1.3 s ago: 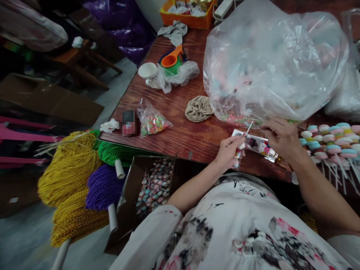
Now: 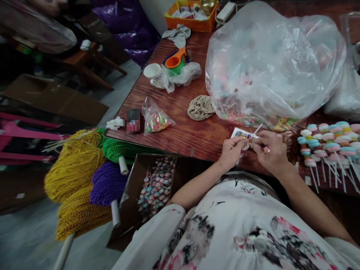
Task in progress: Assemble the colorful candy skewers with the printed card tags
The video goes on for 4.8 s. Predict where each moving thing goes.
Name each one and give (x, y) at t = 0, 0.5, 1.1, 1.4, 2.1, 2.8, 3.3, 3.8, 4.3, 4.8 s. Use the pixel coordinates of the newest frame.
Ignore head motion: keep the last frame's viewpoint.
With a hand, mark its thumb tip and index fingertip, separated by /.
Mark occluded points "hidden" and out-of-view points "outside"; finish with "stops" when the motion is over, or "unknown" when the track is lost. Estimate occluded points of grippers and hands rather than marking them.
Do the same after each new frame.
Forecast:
wrapped marshmallow skewer: (244, 148) (249, 145) (240, 178) (240, 180) (241, 164) (241, 148) (210, 166) hidden hidden hidden
gold twist tie: (246, 138) (254, 141) (258, 173) (258, 179) hidden hidden hidden hidden hidden hidden
printed candy wrapper: hidden hidden hidden hidden hidden (273, 141) (273, 141) (273, 141) (267, 138) (266, 134)
left hand: (249, 140)/(249, 146) (254, 145)/(254, 149) (261, 186)/(257, 182) (253, 198)/(256, 185) (266, 167)/(260, 163) (252, 162)/(253, 132) (208, 161)/(214, 160) (233, 156)/(236, 149) (254, 142)/(252, 144) (256, 140)/(256, 143)
right hand: (255, 144)/(251, 139) (257, 147)/(254, 149) (268, 184)/(260, 187) (269, 194)/(259, 194) (266, 154)/(262, 158) (245, 154)/(240, 151) (215, 175)/(219, 175) (286, 160)/(279, 155) (323, 164)/(318, 157) (270, 149)/(265, 141)

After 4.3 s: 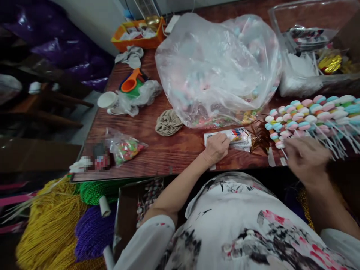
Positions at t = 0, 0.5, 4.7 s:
left hand: (227, 143)/(227, 144) (227, 140)/(228, 143) (248, 156)/(243, 146)
right hand: (285, 146)/(279, 142) (242, 144)/(237, 139) unknown

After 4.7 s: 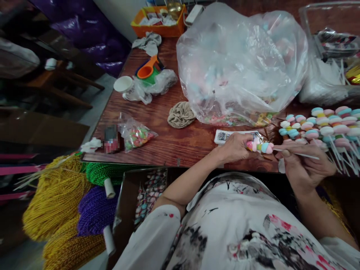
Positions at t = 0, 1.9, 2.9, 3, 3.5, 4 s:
printed candy wrapper: (247, 143) (249, 151) (245, 151) (243, 154) (238, 150) (241, 151)
left hand: (262, 158)/(256, 148) (254, 154)/(247, 154) (247, 147)/(249, 140) (249, 153)/(250, 147) (247, 139)/(243, 141) (242, 137)/(238, 139)

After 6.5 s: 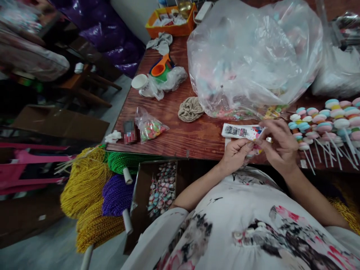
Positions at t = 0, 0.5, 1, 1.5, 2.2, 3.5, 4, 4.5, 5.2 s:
pastel marshmallow skewer: (253, 149) (253, 148) (250, 144) (241, 158) (235, 154) (238, 144) (256, 140) (249, 145) (248, 143)
printed candy wrapper: (253, 149) (253, 148) (250, 144) (240, 160) (235, 154) (237, 146) (256, 141) (249, 147) (248, 143)
gold twist tie: hidden hidden hidden hidden hidden hidden (266, 135) (261, 145) (249, 132)
left hand: (256, 144)/(258, 149) (256, 143)/(254, 151) (250, 138)/(252, 146) (252, 152)/(244, 159) (243, 162)/(247, 159) (246, 133)/(245, 135) (268, 134)/(264, 136) (260, 134)/(257, 136) (252, 141)/(253, 145)
right hand: (256, 142)/(259, 126) (257, 141)/(250, 138) (254, 144)/(251, 145) (255, 148)/(251, 146) (250, 157)/(249, 167) (274, 129)/(271, 130) (264, 138)/(269, 138) (263, 151)/(263, 146) (255, 141)/(254, 140)

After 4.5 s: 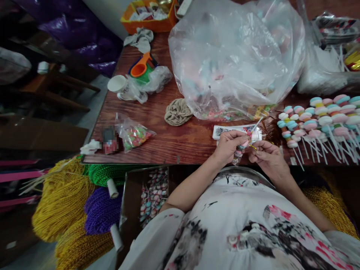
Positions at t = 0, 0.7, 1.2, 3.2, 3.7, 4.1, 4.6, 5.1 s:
pastel marshmallow skewer: (241, 149) (240, 146) (240, 146) (239, 152) (218, 178) (193, 174) hidden hidden
printed candy wrapper: (241, 150) (240, 146) (240, 146) (239, 154) (217, 183) (191, 173) hidden hidden
gold twist tie: (253, 147) (240, 135) (239, 137) hidden (220, 151) hidden hidden hidden
left hand: (251, 137)/(248, 138) (244, 145)/(245, 148) (244, 142)/(242, 148) unknown
right hand: (255, 153)/(255, 147) (246, 143)/(245, 142) (246, 146)/(249, 144) (245, 145)/(246, 151) (226, 160)/(222, 157) (196, 172)/(199, 171) (238, 155)/(232, 155) (261, 145)/(256, 137)

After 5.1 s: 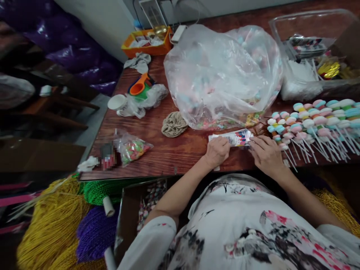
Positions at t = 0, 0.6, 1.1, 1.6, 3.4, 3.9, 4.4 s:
left hand: (229, 146)/(227, 149) (231, 144)/(232, 143) (238, 140)/(238, 142) (233, 141)/(231, 143) stops
right hand: (254, 150)/(248, 143) (249, 148)/(243, 145) (248, 150)/(244, 150) (254, 146)/(250, 141) unknown

